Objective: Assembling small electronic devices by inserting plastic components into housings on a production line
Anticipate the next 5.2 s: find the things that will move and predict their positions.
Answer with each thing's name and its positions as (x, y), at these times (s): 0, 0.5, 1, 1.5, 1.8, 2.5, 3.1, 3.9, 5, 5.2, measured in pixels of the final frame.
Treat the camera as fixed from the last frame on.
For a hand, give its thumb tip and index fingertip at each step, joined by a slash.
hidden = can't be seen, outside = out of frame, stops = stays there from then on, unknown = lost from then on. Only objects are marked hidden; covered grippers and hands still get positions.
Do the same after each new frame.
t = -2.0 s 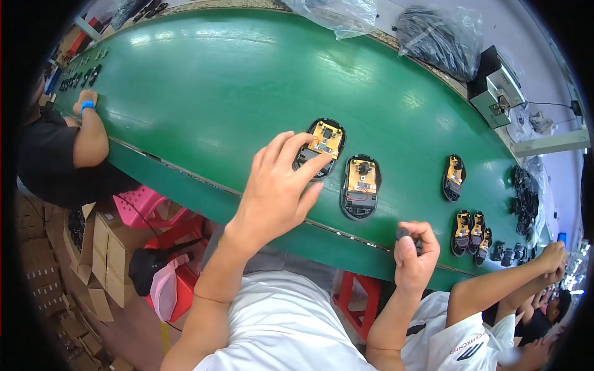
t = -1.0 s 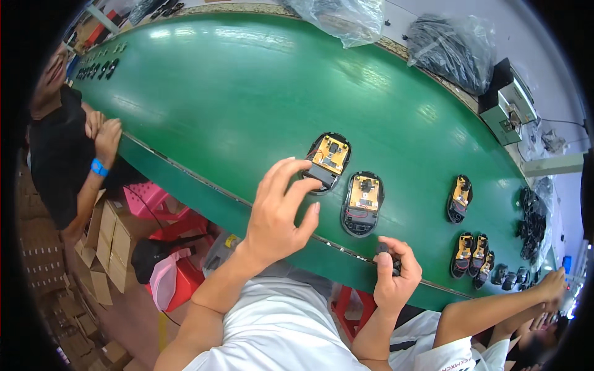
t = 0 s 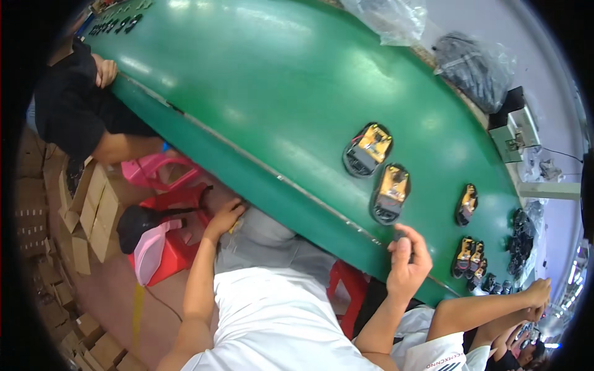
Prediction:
black mouse base with orange circuit board: (368, 149) (368, 149) (368, 149) (368, 149) (368, 149) (368, 149) (368, 149) (368, 149) (388, 183) (386, 184)
handful of black scroll wheels: (405, 247) (398, 245) (396, 245) (395, 254) (377, 252) (396, 251) (411, 250) (454, 229) (425, 180) (425, 183)
left hand: (243, 207)/(244, 205) (229, 213)/(225, 211) (183, 193)/(235, 245) (375, 233)/(359, 227) (368, 233)/(364, 231) (363, 228)/(363, 215) (408, 233)/(398, 223) (66, 112)/(100, 144) (391, 168)/(398, 159) (394, 164)/(399, 157)
right hand: (401, 238)/(397, 229) (393, 235)/(392, 226) (388, 232)/(390, 222) (381, 240)/(392, 228) (359, 236)/(371, 221) (364, 235)/(374, 224) (400, 231)/(407, 227) (451, 218)/(448, 204) (403, 174)/(402, 166) (404, 174)/(408, 164)

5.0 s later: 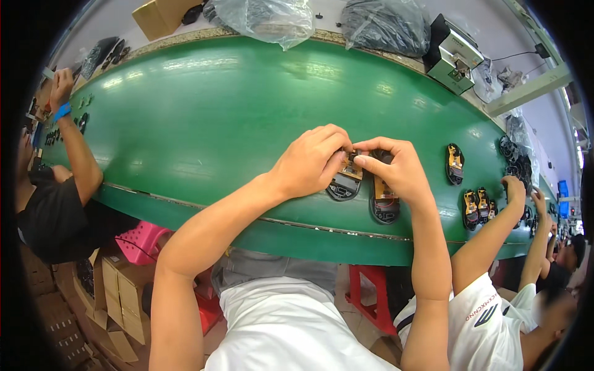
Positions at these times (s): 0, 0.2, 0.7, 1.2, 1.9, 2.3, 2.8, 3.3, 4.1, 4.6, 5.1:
black mouse base with orange circuit board: (347, 174) (347, 176) (352, 177) (355, 178) (358, 181) (360, 181) (361, 186) (363, 187) (366, 191) (358, 189) (357, 188)
handful of black scroll wheels: (381, 156) (383, 158) (382, 158) (381, 167) hidden hidden hidden hidden (390, 178) stops
single black scroll wheel: (353, 154) (355, 154) (360, 154) (362, 157) (362, 158) (364, 156) (365, 161) (366, 162) (371, 166) (364, 169) (361, 173)
left hand: (343, 160)/(346, 149) (345, 155)/(346, 147) (351, 158)/(352, 149) (353, 160)/(353, 151) (352, 163)/(352, 155) (352, 163)/(351, 152) (353, 170)/(352, 161) (356, 173)/(356, 163) (354, 178)/(358, 169) (344, 181)/(351, 172) (344, 182)/(352, 173)
right hand: (356, 161)/(354, 153) (358, 160)/(359, 149) (361, 161)/(365, 150) (362, 166)/(368, 158) (365, 163)/(368, 156) (367, 162)/(367, 155) (366, 172)/(368, 165) (371, 168)/(374, 159) (372, 179)/(371, 170) (367, 181)/(371, 173) (365, 187)/(369, 180)

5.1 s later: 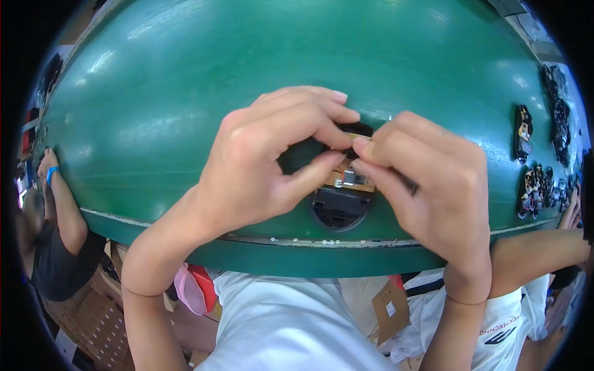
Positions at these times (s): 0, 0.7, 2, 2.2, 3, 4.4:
black mouse base with orange circuit board: (344, 181) (355, 174) (302, 75) (375, 100) stops
handful of black scroll wheels: (415, 154) (429, 153) (503, 120) (467, 133) (238, 218) (201, 233)
single black scroll wheel: (352, 152) (373, 163) (269, 51) (220, 78) stops
left hand: (326, 153)/(338, 140) (332, 137)/(355, 126) (251, 47)/(261, 22) (236, 102)/(249, 73) (211, 173)/(240, 178) (166, 208)/(197, 215)
right hand: (365, 165)/(374, 153) (385, 154)/(397, 139) (462, 74)/(446, 66) (366, 142)/(355, 153) (201, 201)/(194, 191) (224, 238)/(201, 223)

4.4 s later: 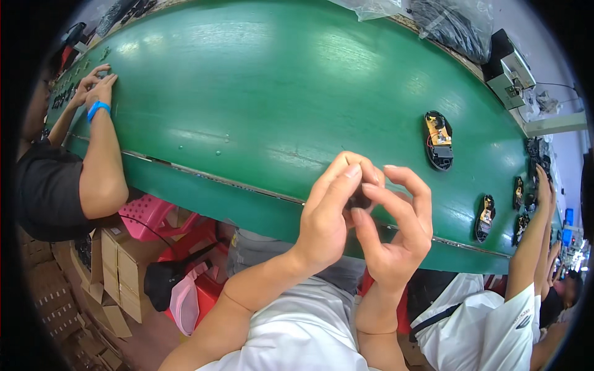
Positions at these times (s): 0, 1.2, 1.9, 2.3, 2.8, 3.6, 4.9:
handful of black scroll wheels: (358, 197) (300, 188) (320, 181) (323, 186) (347, 194) (373, 201) (376, 205)
left hand: (349, 166)/(369, 179) (286, 148)/(304, 165) (290, 154)/(324, 153) (294, 154)/(321, 168) (322, 159)/(339, 170) (194, 125)/(214, 111) (377, 209)/(377, 196)
right hand: (354, 212)/(369, 187) (305, 245)/(306, 221) (316, 209)/(321, 181) (320, 207)/(326, 185) (335, 208)/(338, 187) (360, 197)/(362, 184) (373, 207)/(382, 183)

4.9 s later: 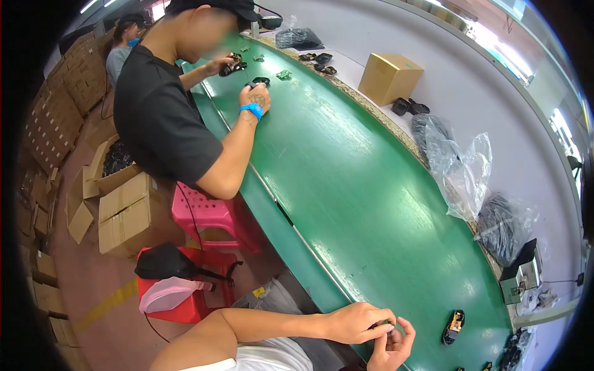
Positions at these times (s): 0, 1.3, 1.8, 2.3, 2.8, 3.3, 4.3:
handful of black scroll wheels: (388, 328) hidden hidden hidden hidden (391, 291) (395, 342)
left hand: (390, 330)/(392, 324) (279, 167)/(281, 165) (360, 310)/(348, 315) (393, 323)/(380, 321) (390, 309)/(393, 308) (388, 269)/(404, 269) (395, 339)/(426, 302)
right hand: (385, 329)/(398, 318) (363, 315)/(368, 309) (372, 324)/(373, 322) (396, 318)/(392, 316) (401, 319)/(403, 310) (424, 307)/(420, 290) (425, 318)/(438, 286)

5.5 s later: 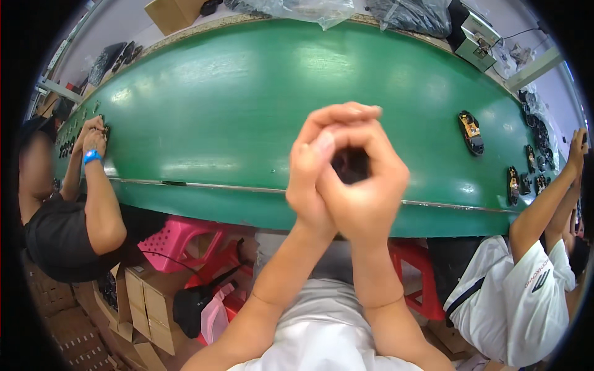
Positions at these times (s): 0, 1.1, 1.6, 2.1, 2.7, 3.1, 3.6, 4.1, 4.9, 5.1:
handful of black scroll wheels: (351, 165) (344, 184) (364, 191) (369, 180) (339, 184) (341, 183) (345, 187) (339, 191) (342, 195) (339, 196)
left hand: (306, 164)/(355, 127) (343, 144)/(353, 127) (362, 171)/(367, 145) (353, 180)/(347, 145) (347, 199)/(335, 150) (332, 187)/(333, 163) (326, 183)/(325, 159) (330, 195)/(320, 161) (214, 196)/(224, 166) (179, 193)/(204, 178)
right hand: (309, 158)/(327, 152) (355, 157)/(335, 148) (375, 150)/(367, 166) (382, 154)/(364, 143) (354, 165)/(333, 169) (347, 173)/(339, 168) (336, 185)/(334, 167) (331, 193)/(322, 168) (331, 195)/(315, 177) (329, 195)/(310, 178)

